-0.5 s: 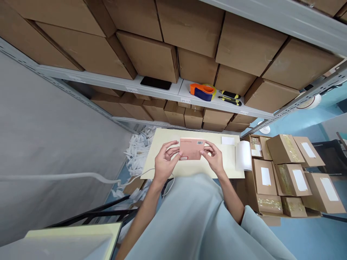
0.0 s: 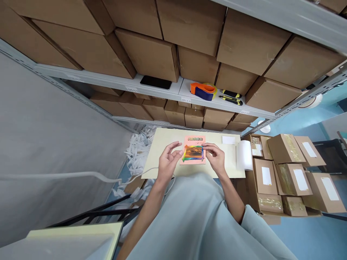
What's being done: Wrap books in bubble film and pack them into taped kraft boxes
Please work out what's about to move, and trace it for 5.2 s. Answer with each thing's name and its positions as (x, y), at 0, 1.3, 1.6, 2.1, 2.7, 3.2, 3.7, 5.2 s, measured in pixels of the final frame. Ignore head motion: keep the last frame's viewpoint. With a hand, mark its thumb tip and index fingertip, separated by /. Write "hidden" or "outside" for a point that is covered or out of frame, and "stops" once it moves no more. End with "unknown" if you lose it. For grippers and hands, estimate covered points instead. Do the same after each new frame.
pink book with colorful cover: (194, 149) (162, 137) (164, 136) (164, 136) (164, 136) (164, 136) (163, 136) (166, 156)
translucent bubble film sheet: hidden hidden (188, 155) (194, 158) (182, 159) (177, 161) (177, 161) (166, 156)
left hand: (182, 151)/(180, 146) (154, 140)/(155, 138) (178, 151)/(176, 148) (191, 152)/(191, 153) (185, 154)/(177, 149) (184, 156)/(177, 151) (158, 139)/(158, 138) (157, 156)/(157, 157)
right hand: (204, 150)/(201, 150) (163, 132)/(166, 133) (195, 150)/(196, 150) (234, 154)/(238, 150) (241, 157)/(247, 151) (224, 153)/(229, 146) (163, 144)/(163, 140) (166, 162)/(167, 157)

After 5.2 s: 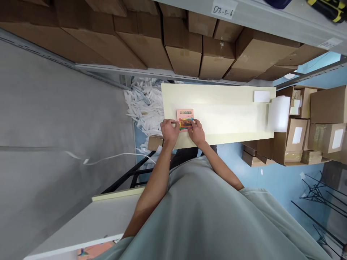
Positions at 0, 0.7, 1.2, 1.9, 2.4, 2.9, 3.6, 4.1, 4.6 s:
pink book with colorful cover: (185, 119) (203, 114) (207, 114) (208, 118) stops
translucent bubble film sheet: (184, 119) (200, 115) (204, 114) (192, 116) stops
black and yellow utility knife: (329, 8) (329, 8) (329, 8) (321, 4) (286, 50) (226, 114) (218, 111) (218, 111) (219, 123)
left hand: (176, 122)/(177, 122) (207, 124)/(208, 120) (215, 117)/(218, 112) (333, 24)/(336, 16) (228, 88)/(228, 84) (213, 114)/(210, 110) (215, 115)/(211, 103) stops
right hand: (190, 128)/(188, 122) (214, 123)/(214, 121) (221, 112)/(220, 108) (335, 16)/(327, 5) (287, 62)/(289, 50) (226, 120)/(227, 112) (218, 115)/(219, 106) (217, 117)/(218, 105) (218, 130)/(217, 118)

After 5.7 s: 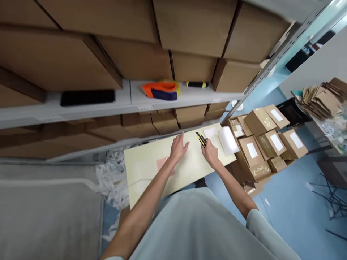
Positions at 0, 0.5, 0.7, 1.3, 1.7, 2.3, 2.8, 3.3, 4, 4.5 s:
pink book with colorful cover: (164, 166) (164, 166) (164, 166) (164, 166) (164, 167) (163, 164) (165, 166) (165, 161) (173, 150) (174, 150)
translucent bubble film sheet: (157, 170) (157, 170) (157, 170) (157, 171) (157, 171) (165, 163) (167, 166) (165, 160) (174, 149) (174, 149)
black and yellow utility knife: (202, 140) (196, 90) (195, 90) (201, 90) stops
left hand: (188, 143)/(183, 131) (198, 108)/(196, 98) (184, 130)/(181, 124) (156, 176)/(142, 177) (141, 177)/(141, 178) (170, 166)/(170, 167) (163, 171)/(161, 167) (162, 162)/(159, 168) (166, 152)/(168, 153) (172, 151)/(173, 150)
right hand: (203, 146)/(204, 140) (202, 93)/(197, 91) (202, 94)/(197, 91) (184, 164)/(181, 163) (170, 173)/(168, 171) (176, 165)/(174, 162) (174, 173)/(170, 170) (173, 164)/(170, 162) (182, 144)/(183, 143) (169, 155)/(169, 157)

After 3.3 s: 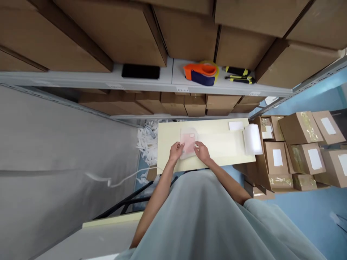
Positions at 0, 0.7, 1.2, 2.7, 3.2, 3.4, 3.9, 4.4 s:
pink book with colorful cover: (188, 142) (201, 138) (200, 138) (166, 135) (165, 132) stops
white bubble film roll: (253, 139) (253, 139) (253, 139) (253, 139) (253, 139) (253, 139) (252, 138) (246, 137)
translucent bubble film sheet: (188, 142) (200, 136) (200, 136) (168, 134) (165, 131) stops
left hand: (186, 143)/(182, 147) (194, 138)/(194, 138) (199, 138)/(199, 137) (162, 140)/(161, 138) (160, 136)/(159, 136) (159, 137)/(158, 135) (202, 143)/(203, 141) (234, 147)/(235, 145)
right hand: (194, 147)/(192, 144) (210, 133)/(209, 132) (195, 141)/(194, 142) (169, 136)/(174, 135) (171, 133)/(170, 132) (170, 134)/(170, 133) (237, 139)/(241, 135) (244, 143)/(244, 140)

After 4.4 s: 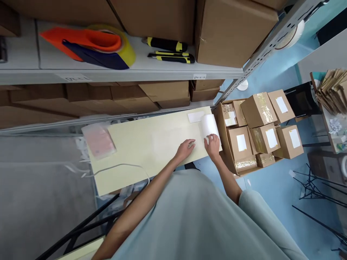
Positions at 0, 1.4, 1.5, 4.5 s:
left hand: (193, 144)/(195, 141) (204, 142)/(201, 136) (212, 140)/(212, 133) unknown
right hand: (206, 138)/(207, 134) (207, 140)/(210, 132) (214, 136)/(218, 130) unknown

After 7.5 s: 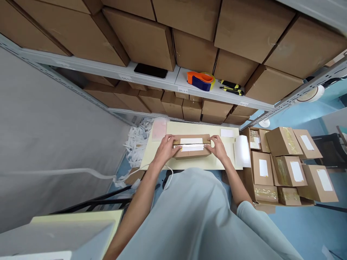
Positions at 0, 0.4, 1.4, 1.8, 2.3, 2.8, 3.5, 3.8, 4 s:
kraft box with torn white label: (191, 145) (192, 141) (190, 143) (190, 141) (186, 141) (182, 145) stops
orange and blue tape dispenser: (201, 81) (201, 81) (201, 81) (201, 81) (201, 81) (194, 76) (196, 105) (188, 134) (186, 139)
left hand: (180, 146)/(177, 139) (181, 137)/(176, 131) (181, 141)/(179, 136) (180, 138)/(179, 136) (179, 135)/(178, 133) (189, 89)/(190, 84) (173, 123)/(176, 121) (186, 143)/(189, 142) (187, 147)/(190, 147)
right hand: (206, 144)/(207, 138) (203, 135)/(205, 137) (203, 139)/(204, 141) (202, 137)/(203, 139) (199, 136)/(201, 136) (196, 82)/(198, 76) (194, 110)/(195, 110) (188, 140)/(188, 141) (189, 141)/(189, 145)

